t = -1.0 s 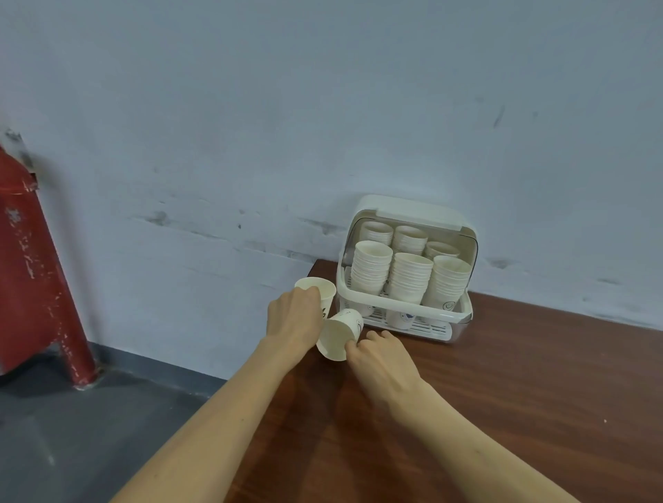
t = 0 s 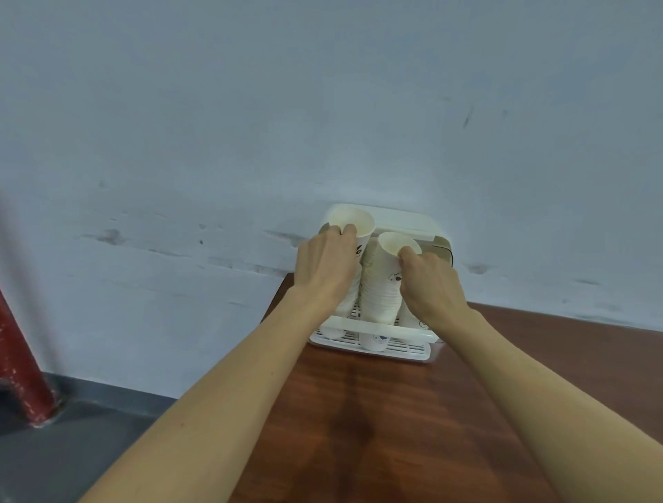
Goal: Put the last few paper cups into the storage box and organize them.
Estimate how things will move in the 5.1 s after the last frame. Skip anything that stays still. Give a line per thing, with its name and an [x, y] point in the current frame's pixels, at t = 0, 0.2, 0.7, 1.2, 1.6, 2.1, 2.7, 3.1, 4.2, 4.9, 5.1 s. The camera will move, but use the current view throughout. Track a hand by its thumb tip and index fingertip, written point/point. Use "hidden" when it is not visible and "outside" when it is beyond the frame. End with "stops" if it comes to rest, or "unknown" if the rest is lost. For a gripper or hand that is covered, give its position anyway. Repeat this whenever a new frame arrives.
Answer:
white paper cup with black print: [352, 229] [350, 246] [348, 257] [350, 256] [351, 257] [351, 257] [347, 259] [343, 259] [360, 262] stops
white paper cup with black print: [393, 257] [388, 263] [378, 277] [383, 277] [386, 274] [385, 275] [384, 274] [383, 274] [394, 275] stops
clear storage box lid with white handle: [390, 226] [390, 226] [390, 226] [390, 226] [390, 226] [390, 226] [390, 226] [390, 226] [389, 225] [387, 245] [386, 255]
left hand: [340, 240]/[345, 233] [333, 251]/[342, 241] [330, 264]/[338, 253] [331, 260]/[339, 253] [333, 260]/[340, 253] [331, 264]/[339, 259] [345, 290]/[347, 262] [346, 287]/[344, 263] [360, 233]/[351, 216] [339, 250]/[347, 248] [335, 268]/[346, 264]
right hand: [417, 268]/[410, 267] [413, 274]/[406, 271] [390, 287]/[392, 285] [377, 292]/[389, 279] [387, 289]/[396, 279] [389, 294]/[396, 281] [401, 297]/[397, 282] [401, 295]/[398, 281] [425, 249]/[425, 232] [437, 265]/[428, 262] [435, 283]/[426, 278]

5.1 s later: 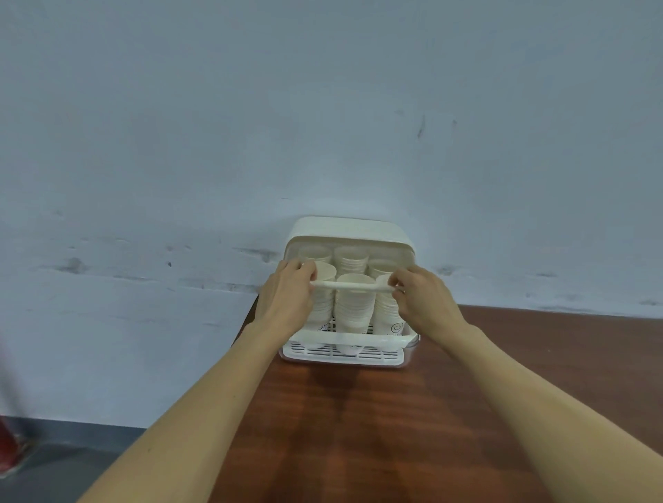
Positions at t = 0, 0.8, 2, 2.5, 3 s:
clear storage box lid with white handle: [351, 265] [348, 260] [352, 275] [351, 285] [351, 285]
left hand: [301, 282]/[312, 277] [357, 314]/[350, 307] [325, 305]/[323, 299] [320, 329]/[321, 325] [321, 333]/[318, 313]
right hand: [399, 289]/[391, 285] [401, 280]/[392, 274] [398, 308]/[393, 306] [399, 334]/[391, 329] [409, 353]/[394, 326]

